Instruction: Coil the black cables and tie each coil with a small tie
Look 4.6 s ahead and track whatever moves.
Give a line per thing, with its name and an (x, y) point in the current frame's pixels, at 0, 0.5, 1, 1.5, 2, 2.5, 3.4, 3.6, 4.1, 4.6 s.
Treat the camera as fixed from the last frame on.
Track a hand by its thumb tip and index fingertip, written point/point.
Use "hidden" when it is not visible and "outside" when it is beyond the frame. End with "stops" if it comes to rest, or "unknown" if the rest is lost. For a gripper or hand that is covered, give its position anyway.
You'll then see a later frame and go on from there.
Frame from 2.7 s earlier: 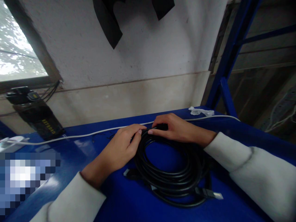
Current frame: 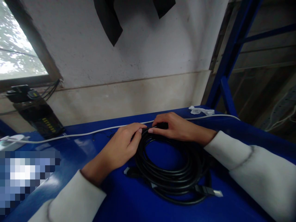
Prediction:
left hand: (142, 130)/(150, 129) (142, 130)/(149, 129) (142, 130)/(150, 129) (142, 130)/(149, 128) (143, 130)/(149, 128) (142, 130)/(149, 128) (142, 130)/(150, 129) (142, 130)/(149, 129) (142, 130)/(150, 129) (126, 122)/(130, 125)

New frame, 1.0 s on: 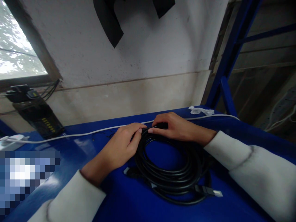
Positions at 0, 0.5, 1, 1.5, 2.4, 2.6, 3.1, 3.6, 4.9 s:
coiled black cable: (168, 161) (168, 161) (168, 161) (168, 161) (168, 161) (168, 161) (169, 161) (168, 161) (197, 148)
left hand: (142, 130)/(150, 129) (142, 130)/(150, 128) (143, 130)/(149, 128) (142, 130)/(149, 128) (142, 130)/(150, 129) (142, 130)/(149, 128) (142, 130)/(150, 129) (126, 122)/(130, 125) (112, 122)/(119, 129)
right hand: (149, 132)/(151, 131) (149, 132)/(151, 131) (149, 132)/(152, 131) (149, 132)/(151, 130) (149, 132)/(151, 131) (149, 132)/(151, 131) (149, 132)/(151, 130) (151, 134)/(152, 129) (201, 138)/(189, 126)

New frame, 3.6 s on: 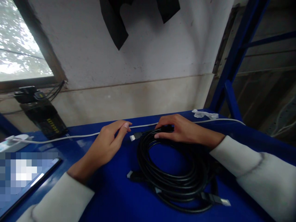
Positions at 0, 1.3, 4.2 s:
coiled black cable: (172, 165) (202, 153) (218, 150)
left hand: (129, 125)/(133, 128) (116, 124)/(122, 131) (238, 205)/(221, 175)
right hand: (154, 137)/(155, 132) (207, 144)/(194, 130) (224, 174)/(210, 168)

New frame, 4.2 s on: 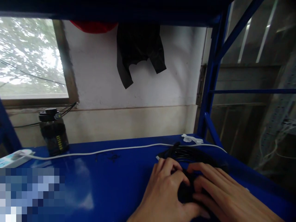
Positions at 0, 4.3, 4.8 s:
coiled black cable: (193, 170) (198, 175) (198, 176)
left hand: (208, 217)/(196, 191) (191, 201)/(201, 199) (195, 200)/(199, 199)

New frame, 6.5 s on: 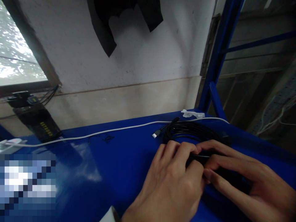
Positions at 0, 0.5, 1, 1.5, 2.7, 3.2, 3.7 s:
left hand: (200, 175)/(202, 172) (199, 173)/(203, 177) (198, 173)/(203, 173) (201, 175)/(205, 179) (196, 179)/(206, 182) (194, 176)/(199, 176) (195, 167)/(201, 169)
right hand: (202, 172)/(201, 173) (202, 170)/(201, 173) (202, 176)/(199, 175) (204, 175)/(203, 172) (203, 166)/(200, 163) (196, 171)/(191, 151) (200, 169)/(196, 148)

